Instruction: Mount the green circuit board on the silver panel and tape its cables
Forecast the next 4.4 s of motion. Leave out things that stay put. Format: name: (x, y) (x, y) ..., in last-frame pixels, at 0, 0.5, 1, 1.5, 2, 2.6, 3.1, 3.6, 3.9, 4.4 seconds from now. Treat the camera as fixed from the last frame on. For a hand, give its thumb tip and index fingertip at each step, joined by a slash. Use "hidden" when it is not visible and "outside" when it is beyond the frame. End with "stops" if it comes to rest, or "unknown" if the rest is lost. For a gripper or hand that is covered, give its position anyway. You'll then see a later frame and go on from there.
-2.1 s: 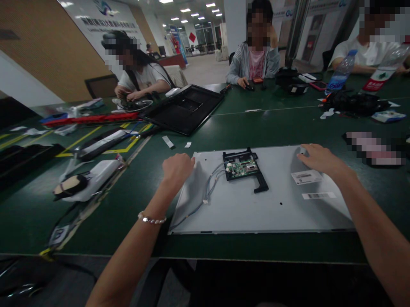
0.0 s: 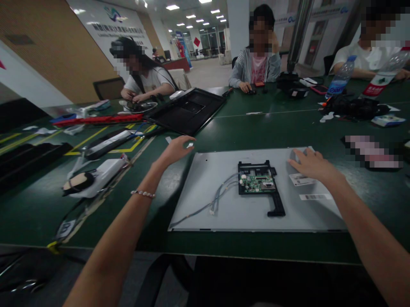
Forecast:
short white tape piece: (190, 145) (192, 143) (255, 155) (262, 162) stops
long white tape strip: (169, 140) (169, 140) (169, 140) (169, 140) (169, 140) (172, 142) (209, 159) (218, 173) (225, 182) (224, 190)
left hand: (195, 148)/(197, 141) (189, 143)/(192, 143) (250, 159)/(251, 158) (259, 166)/(259, 167) (206, 145)/(210, 142) (175, 146)/(175, 145) (206, 163)/(214, 162) (235, 205)/(245, 192) (215, 200)/(217, 187) (214, 201)/(218, 188)
right hand: (289, 160)/(294, 151) (289, 159)/(294, 150) (289, 160)/(295, 150) (289, 159)/(294, 150) (289, 159)/(294, 151) (289, 160)/(294, 151) (271, 160)/(266, 146) (239, 203)/(227, 195) (238, 192)/(232, 193) (234, 197)/(228, 200)

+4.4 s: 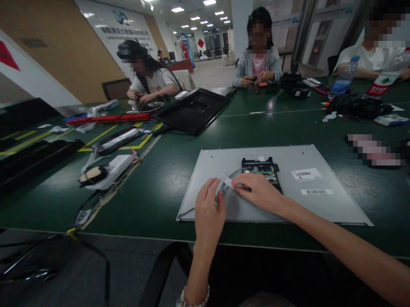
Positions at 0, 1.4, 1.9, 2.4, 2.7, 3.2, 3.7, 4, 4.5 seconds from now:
silver panel: (263, 184) (263, 184) (263, 184) (236, 179) (216, 177) (195, 176) stops
green circuit board in black bracket: (261, 173) (261, 173) (261, 173) (261, 173) (261, 173) (261, 173) (189, 166) (186, 163) (184, 159)
long white tape strip: (228, 182) (228, 178) (151, 163) stops
left hand: (219, 192)/(223, 180) (229, 187)/(225, 176) (188, 168)/(188, 162) (167, 163)/(167, 162) unknown
right hand: (238, 189)/(232, 192) (320, 178)/(309, 164) (355, 168)/(339, 158) (318, 168)/(307, 156) (282, 171)/(276, 156) (249, 184)/(245, 161) (244, 198)/(236, 179) stops

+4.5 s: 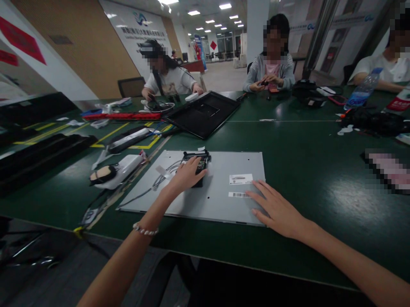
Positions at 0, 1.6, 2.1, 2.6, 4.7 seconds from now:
silver panel: (204, 185) (204, 185) (204, 185) hidden (273, 199)
long white tape strip: (163, 172) (192, 142) stops
left hand: (205, 169)/(201, 158) (188, 144)/(190, 144) (172, 149)/(167, 147) unknown
right hand: (254, 213)/(247, 194) (254, 212)/(246, 193) (254, 213)/(246, 193) (278, 173)/(274, 161) (341, 198)/(340, 178)

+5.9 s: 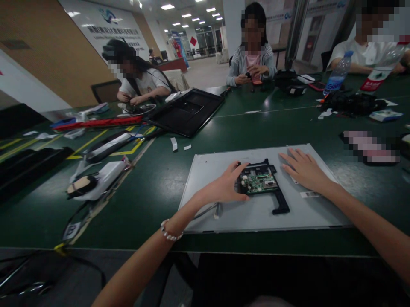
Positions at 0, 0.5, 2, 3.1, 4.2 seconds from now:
short white tape piece: (188, 148) (187, 147) (245, 145) (265, 162) (262, 161)
left hand: (249, 201)/(249, 162) (183, 151)/(191, 144) (237, 150)/(243, 150) (260, 164)/(266, 164) (262, 164)/(265, 163)

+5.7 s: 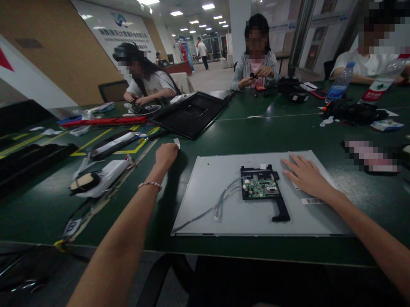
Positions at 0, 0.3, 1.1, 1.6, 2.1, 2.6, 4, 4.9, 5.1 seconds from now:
silver panel: (259, 193) (259, 193) (259, 193) (259, 193) (259, 193) (259, 193) (249, 194) (187, 188) (187, 188)
long white tape strip: (177, 143) (189, 150) (228, 198) (226, 195) (226, 200) (227, 199) (149, 189) stops
left hand: (176, 150)/(178, 148) (187, 149)/(191, 148) (233, 208)/(241, 201) (218, 211)/(219, 194) (222, 210)/(229, 195) (228, 206)/(230, 195) (182, 207)/(171, 194) (182, 208)/(161, 195) (191, 202)/(178, 184)
right hand: (286, 172)/(283, 161) (287, 172)/(284, 160) (241, 211)/(228, 187) (242, 202)/(233, 205) (237, 210)/(228, 213) (236, 241)/(229, 215) (314, 207)/(307, 184) (225, 216)/(223, 193) (224, 215)/(222, 193)

